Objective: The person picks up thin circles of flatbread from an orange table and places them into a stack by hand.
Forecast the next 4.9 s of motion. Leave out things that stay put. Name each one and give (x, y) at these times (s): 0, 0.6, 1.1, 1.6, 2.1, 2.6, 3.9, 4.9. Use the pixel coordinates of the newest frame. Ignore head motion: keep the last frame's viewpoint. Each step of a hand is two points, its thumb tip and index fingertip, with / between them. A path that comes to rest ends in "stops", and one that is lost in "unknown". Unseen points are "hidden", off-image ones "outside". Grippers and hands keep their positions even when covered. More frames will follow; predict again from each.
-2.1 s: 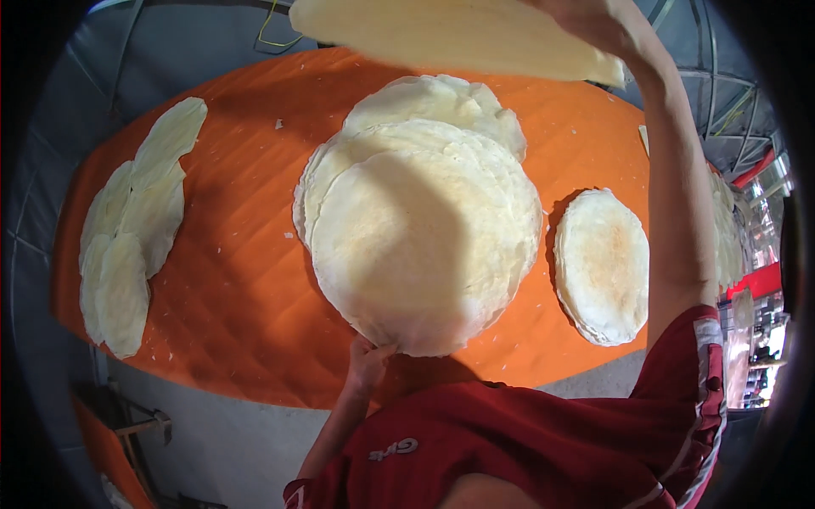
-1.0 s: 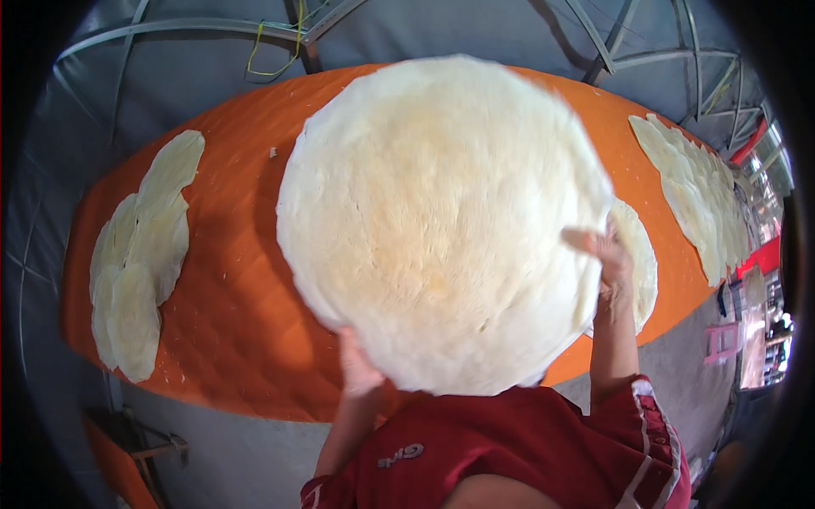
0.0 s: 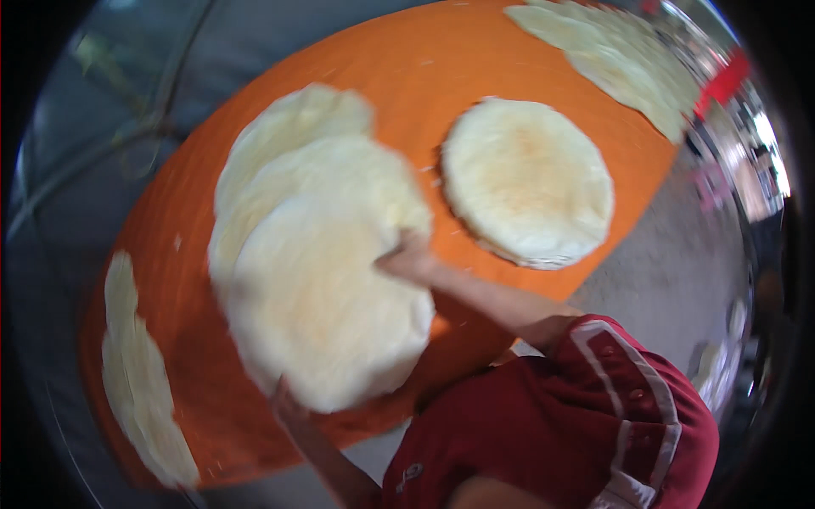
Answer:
bunch of thin round flatbreads: (329, 299) (546, 159) (534, 180) stops
bunch of thin round flatbreads: hidden hidden hidden (322, 240) (322, 240) (305, 229) (305, 206) (309, 227)
left hand: (303, 393)/(283, 380) (491, 231)/(468, 203) (464, 235)/(436, 223) (343, 337)/(332, 339) (335, 347)/(321, 341) (326, 329)/(318, 338) (295, 335)/(274, 322) (293, 316)/(277, 310)
right hand: (381, 262)/(392, 241) (588, 136)/(582, 127) (587, 168)/(584, 146) (584, 109)/(573, 91) (356, 325)/(313, 291) (328, 278)/(314, 274) (332, 268)/(311, 267) (313, 333)/(297, 285)

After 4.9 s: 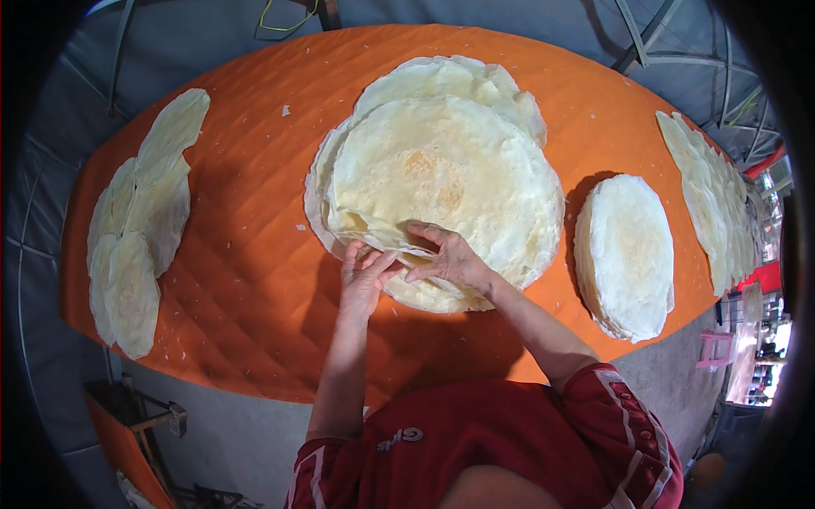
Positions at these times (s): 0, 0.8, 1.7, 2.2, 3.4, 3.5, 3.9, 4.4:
bunch of thin round flatbreads: (439, 182) (442, 183) (443, 149) (486, 80) (493, 101) (526, 59) (455, 114) (446, 117)
left hand: (389, 254)/(370, 239) (397, 250)/(379, 231) (383, 258)/(373, 242) (394, 250)/(385, 230) (408, 261)/(401, 238) (400, 244)/(391, 223) (389, 187)/(380, 172) (397, 183)/(398, 153)
right hand: (410, 281)/(411, 227) (399, 278)/(411, 225) (452, 259)/(424, 231) (548, 67)/(526, 50) (556, 95)/(551, 86) (602, 9)/(605, 5) (473, 161)/(466, 161) (428, 173)/(440, 157)

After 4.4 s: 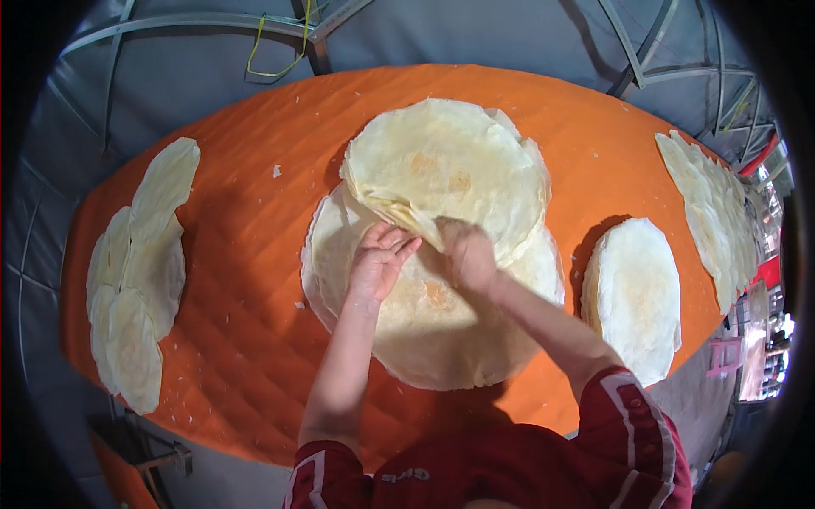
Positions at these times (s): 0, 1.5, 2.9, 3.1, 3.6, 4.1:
bunch of thin round flatbreads: (446, 176) (467, 143) (468, 158) (478, 156) (458, 321) (466, 319)
left hand: (397, 260)/(397, 224) (408, 214)/(408, 207) (439, 251)/(432, 217) (435, 231)/(439, 229) (363, 341)/(362, 322) (360, 327)/(344, 315)
right hand: (430, 245)/(441, 226) (472, 196)/(471, 198) (462, 230)/(463, 211) (486, 166)/(491, 165) (549, 287)/(543, 279) (545, 311)/(548, 276)

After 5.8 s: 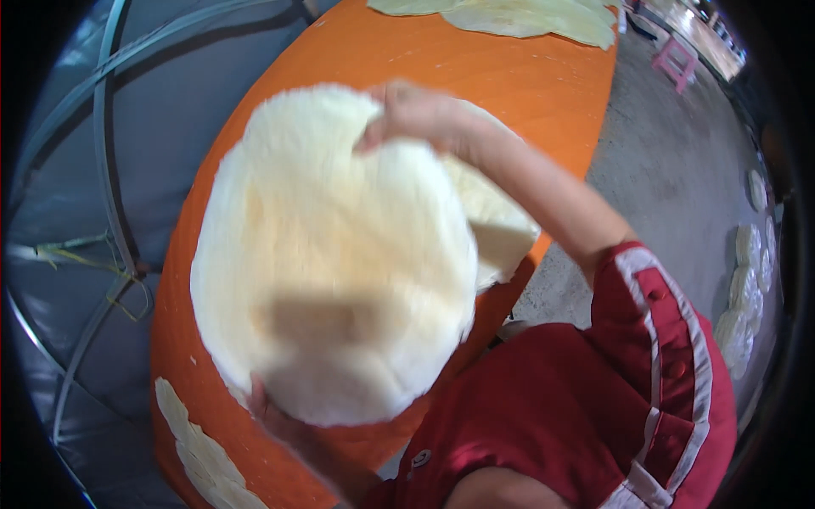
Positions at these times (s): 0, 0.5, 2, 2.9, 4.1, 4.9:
bunch of thin round flatbreads: (331, 255) (442, 192) (376, 237) stops
bunch of thin round flatbreads: hidden (285, 338) (285, 338) (215, 311) (270, 322) (283, 331)
left hand: (284, 387)/(264, 374) (388, 288)/(376, 276) (327, 416)/(326, 413) (303, 400)/(308, 391) (309, 408)/(302, 402) (307, 387)/(297, 378)
right hand: (357, 148)/(339, 129) (461, 126)/(460, 122) (346, 375)/(310, 351) (207, 302)/(197, 306) (323, 366)/(300, 363) (311, 387)/(297, 377)

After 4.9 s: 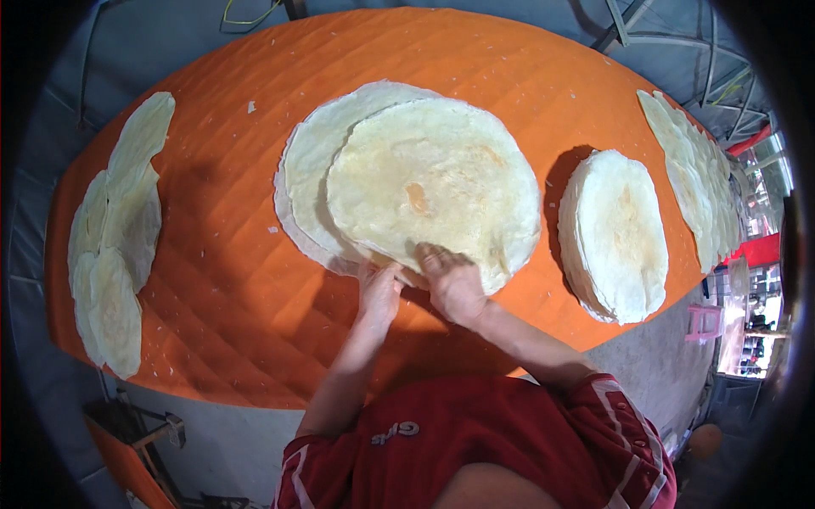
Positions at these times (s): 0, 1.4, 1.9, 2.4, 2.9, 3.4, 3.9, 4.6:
bunch of thin round flatbreads: (433, 191) (371, 159) (334, 58) (347, 177) (406, 142) (409, 235) (392, 247) (506, 223)
left hand: (400, 261)/(386, 242) (328, 243)/(328, 228) (341, 248)/(320, 224) (263, 245)/(308, 226) (304, 245)/(330, 229) (315, 250)/(308, 250) (307, 284)/(302, 274) (394, 278)/(364, 238)
right hand: (433, 268)/(429, 245) (391, 230)/(375, 205) (437, 83)/(421, 68) (371, 262)/(358, 229) (508, 180)/(498, 147) (496, 228)/(495, 221) (474, 243)/(473, 234) (589, 221)/(583, 207)

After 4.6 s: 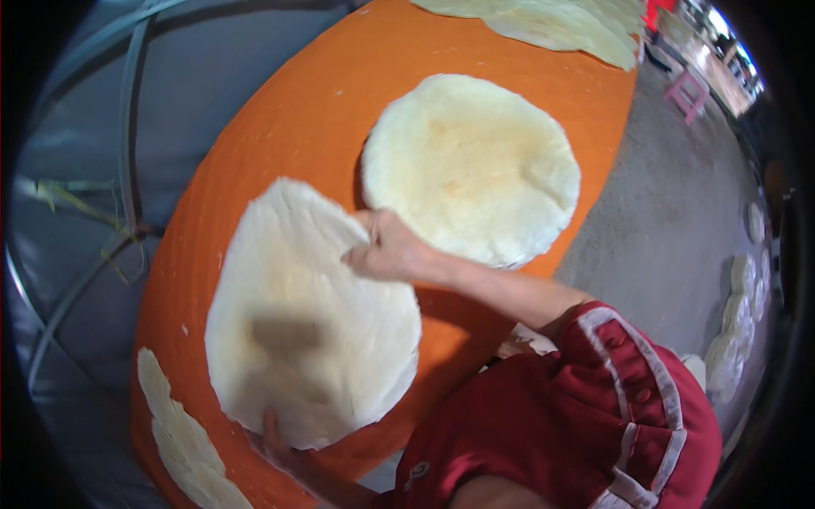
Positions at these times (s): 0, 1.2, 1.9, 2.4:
bunch of thin round flatbreads: (309, 316) (457, 177) (458, 176) (451, 206)
left hand: (271, 411)/(250, 396) (393, 246)/(388, 245) (401, 257)/(400, 254) (449, 247)/(449, 244)
right hand: (352, 255)/(342, 245) (503, 116)/(496, 119) (498, 129)/(494, 127) (507, 180)/(497, 169)

